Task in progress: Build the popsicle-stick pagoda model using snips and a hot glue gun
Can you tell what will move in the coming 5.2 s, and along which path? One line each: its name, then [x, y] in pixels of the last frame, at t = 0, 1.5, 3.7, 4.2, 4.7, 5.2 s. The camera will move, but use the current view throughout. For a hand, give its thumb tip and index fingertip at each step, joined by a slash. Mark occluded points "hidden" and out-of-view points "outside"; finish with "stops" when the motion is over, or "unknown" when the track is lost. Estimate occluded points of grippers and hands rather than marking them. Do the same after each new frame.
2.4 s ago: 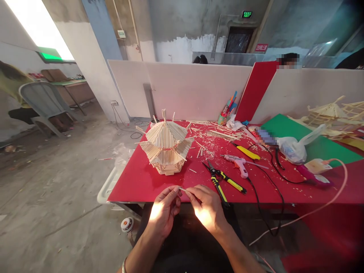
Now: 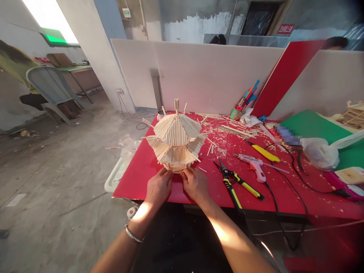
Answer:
two-tier stick pagoda with broad roofs: [177, 141] [177, 141] [172, 139] [167, 140] [168, 142] [179, 137]
pink hot glue gun: [254, 165] [273, 163] [208, 170] [208, 169] [230, 168] [254, 159]
left hand: [170, 175]/[173, 175] [174, 177]/[174, 177] [166, 147]/[167, 145] [164, 146]/[165, 144] [163, 151]/[163, 152] [170, 148]/[169, 145]
right hand: [182, 173]/[183, 177] [263, 175]/[262, 174] [209, 175]/[217, 170] [209, 175]/[217, 168] [224, 176]/[233, 180] [248, 162]/[255, 169]

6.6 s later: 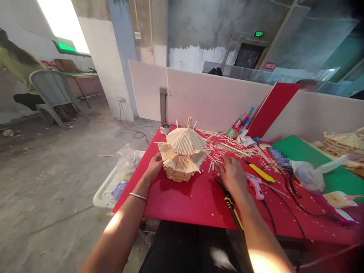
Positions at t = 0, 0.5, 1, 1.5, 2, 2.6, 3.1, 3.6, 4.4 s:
two-tier stick pagoda with broad roofs: [184, 152] [185, 149] [183, 151] [184, 149] [183, 150] [183, 151] [181, 152] [180, 148] [186, 145]
left hand: [172, 159]/[171, 153] [174, 161]/[174, 157] [174, 162]/[173, 158] [163, 161]/[168, 157] [159, 149]/[162, 152] [162, 150]/[164, 151] [158, 150]/[159, 157] [166, 155]/[167, 155] [350, 166]/[343, 160]
right hand: [218, 163]/[220, 158] [191, 173]/[192, 173] [193, 173]/[192, 171] [196, 174]/[195, 167] [197, 174]/[196, 166] [193, 177]/[185, 176] [195, 177]/[189, 173] [193, 175]/[188, 168] [350, 155]/[339, 152]

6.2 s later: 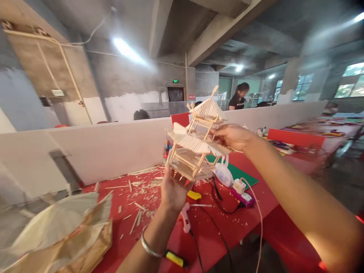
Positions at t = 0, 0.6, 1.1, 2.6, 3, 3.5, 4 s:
two-tier stick pagoda with open upper level: [196, 140] [148, 184] [156, 194] [147, 200] [149, 198] [148, 198] [150, 195]
left hand: [170, 164]/[179, 162] [133, 206]/[145, 197] [133, 215]/[147, 207] [138, 217]/[150, 209] [138, 216]/[150, 210] [134, 219]/[138, 224] [132, 218]/[140, 222]
right hand: [209, 133]/[210, 132] [153, 169]/[155, 172] [174, 220]/[174, 215] [170, 226]/[157, 234] [179, 215]/[179, 204] [165, 221]/[171, 208] [167, 219]/[171, 209]

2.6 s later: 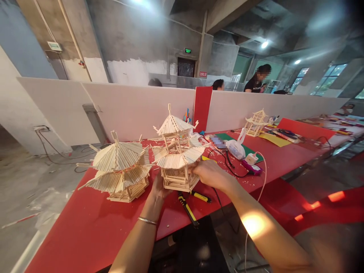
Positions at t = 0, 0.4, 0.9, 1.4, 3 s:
two-tier stick pagoda with open upper level: [177, 154] [177, 154] [177, 153] [178, 151] [187, 149]
left hand: [171, 165]/[180, 161] [169, 165]/[179, 162] [164, 167]/[169, 170] [163, 166]/[171, 169] [178, 171]/[180, 166]
right hand: [199, 172]/[188, 176] [209, 164]/[206, 159] [197, 167]/[198, 161] [197, 167]/[197, 162] [200, 166]/[201, 160]

